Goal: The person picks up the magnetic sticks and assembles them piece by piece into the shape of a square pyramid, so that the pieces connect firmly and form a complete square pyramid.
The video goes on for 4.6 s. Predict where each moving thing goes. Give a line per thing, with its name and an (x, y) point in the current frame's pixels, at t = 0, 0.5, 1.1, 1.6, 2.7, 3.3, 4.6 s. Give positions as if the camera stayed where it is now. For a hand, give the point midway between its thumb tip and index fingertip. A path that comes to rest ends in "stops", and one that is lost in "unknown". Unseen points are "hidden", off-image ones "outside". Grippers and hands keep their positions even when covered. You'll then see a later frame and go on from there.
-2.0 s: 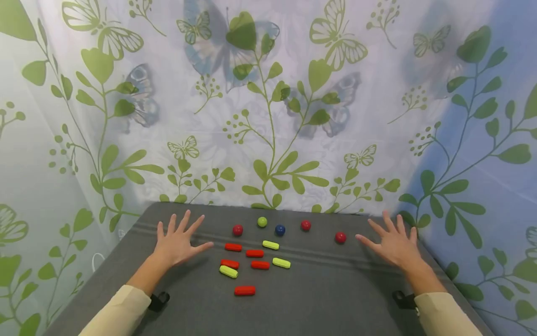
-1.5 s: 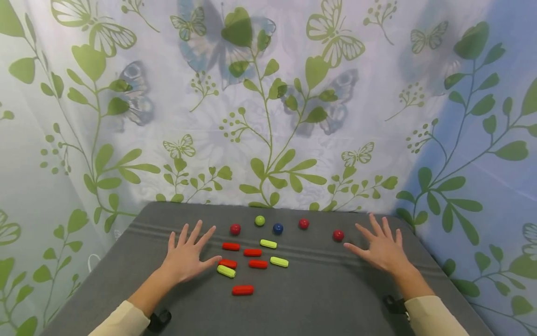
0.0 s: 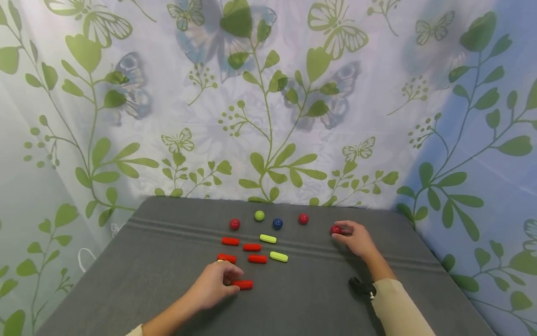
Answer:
red magnetic stick: (243, 285) (243, 285) (246, 283) (267, 275) (291, 277) (295, 280) (301, 272)
red magnetic ball: (336, 231) (335, 231) (333, 234) (328, 244) (314, 276) (311, 279) (317, 269)
left hand: (245, 286) (245, 287) (249, 287) (272, 279) (295, 280) (297, 283) (284, 222)
right hand: (338, 231) (338, 230) (335, 234) (329, 244) (317, 278) (313, 282) (319, 272)

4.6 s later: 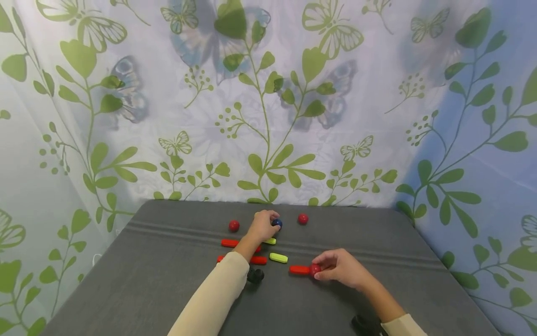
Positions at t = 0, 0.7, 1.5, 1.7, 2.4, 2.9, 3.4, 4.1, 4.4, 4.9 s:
red magnetic stick: (300, 270) (300, 270) (300, 270) (300, 270) (300, 270) (297, 278) (298, 282) (314, 283) stops
red magnetic ball: (316, 270) (316, 270) (317, 274) (317, 275) (315, 278) (314, 279) (319, 288) (325, 300) (325, 304) (321, 306)
blue magnetic ball: (277, 223) (279, 227) (282, 259) (281, 268) (282, 276) (281, 277) (281, 279) (305, 269) (309, 270) (311, 271)
yellow-green magnetic stick: (224, 268) (224, 268) (224, 268) (224, 268) (224, 268) (224, 268) (224, 268) (224, 270) (227, 274) (239, 275)
left hand: (283, 223) (286, 227) (290, 262) (288, 272) (288, 281) (272, 275) (241, 273) (230, 274) (233, 276) (246, 279)
right hand: (319, 273) (318, 272) (319, 275) (320, 277) (318, 281) (309, 276) (305, 283) (315, 285) stops

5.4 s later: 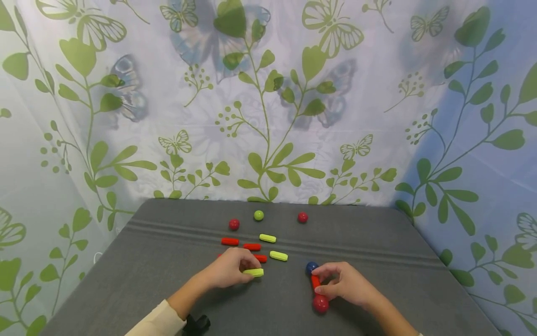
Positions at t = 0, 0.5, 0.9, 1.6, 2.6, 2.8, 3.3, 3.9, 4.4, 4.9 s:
yellow-green magnetic stick: (253, 273) (266, 268) (284, 267) (296, 267) stops
left hand: (261, 276) (272, 272) (289, 269) (302, 270) (305, 243) (305, 231) (306, 219) (309, 220) (310, 226) (310, 228)

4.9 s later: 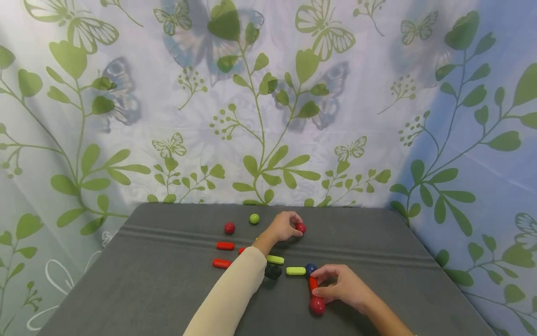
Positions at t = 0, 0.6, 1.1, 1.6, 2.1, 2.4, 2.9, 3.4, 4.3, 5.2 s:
red magnetic stick: (314, 285) (314, 285) (315, 286) (315, 285) (314, 286) (314, 286) (315, 289) (306, 298) (290, 315) (289, 316)
red magnetic ball: (317, 306) (317, 307) (318, 308) (319, 307) (318, 308) (318, 307) (317, 309) (297, 314) (271, 312) (269, 315)
blue magnetic ball: (311, 270) (311, 270) (312, 271) (312, 270) (312, 271) (312, 271) (312, 272) (312, 283) (309, 317) (308, 317)
yellow-green magnetic stick: (296, 271) (296, 271) (296, 271) (296, 271) (296, 271) (296, 271) (297, 272) (299, 274) (307, 297) (306, 299)
red magnetic ball: (300, 229) (300, 235) (288, 251) (278, 267) (280, 271) (280, 271) (281, 272) (284, 266) (304, 280) (303, 281)
left hand: (306, 230) (308, 238) (296, 255) (287, 272) (288, 275) (288, 275) (280, 281) (288, 306) (280, 319) (248, 273)
right hand: (316, 285) (316, 286) (317, 286) (318, 286) (317, 287) (318, 287) (316, 271) (315, 284) (315, 315) (308, 283)

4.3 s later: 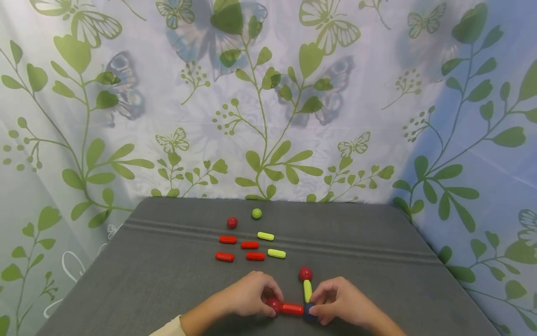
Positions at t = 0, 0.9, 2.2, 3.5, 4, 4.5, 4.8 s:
red magnetic stick: (224, 257) hidden (225, 258) (259, 264) (281, 269) (287, 272) (287, 272)
left hand: (282, 312) (250, 267) (230, 258) (266, 268) (288, 273) (293, 275) (292, 276)
right hand: (316, 309) (309, 278) (304, 273) stops

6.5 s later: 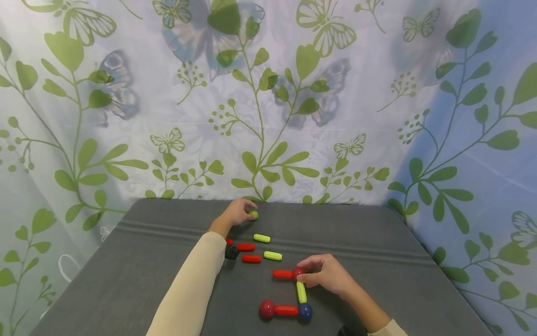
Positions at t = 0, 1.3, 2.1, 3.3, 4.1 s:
yellow-green magnetic ball: (253, 215) (258, 217) (266, 242) (266, 270) (267, 271)
left hand: (260, 214) (264, 217) (272, 246) (272, 273) (261, 264)

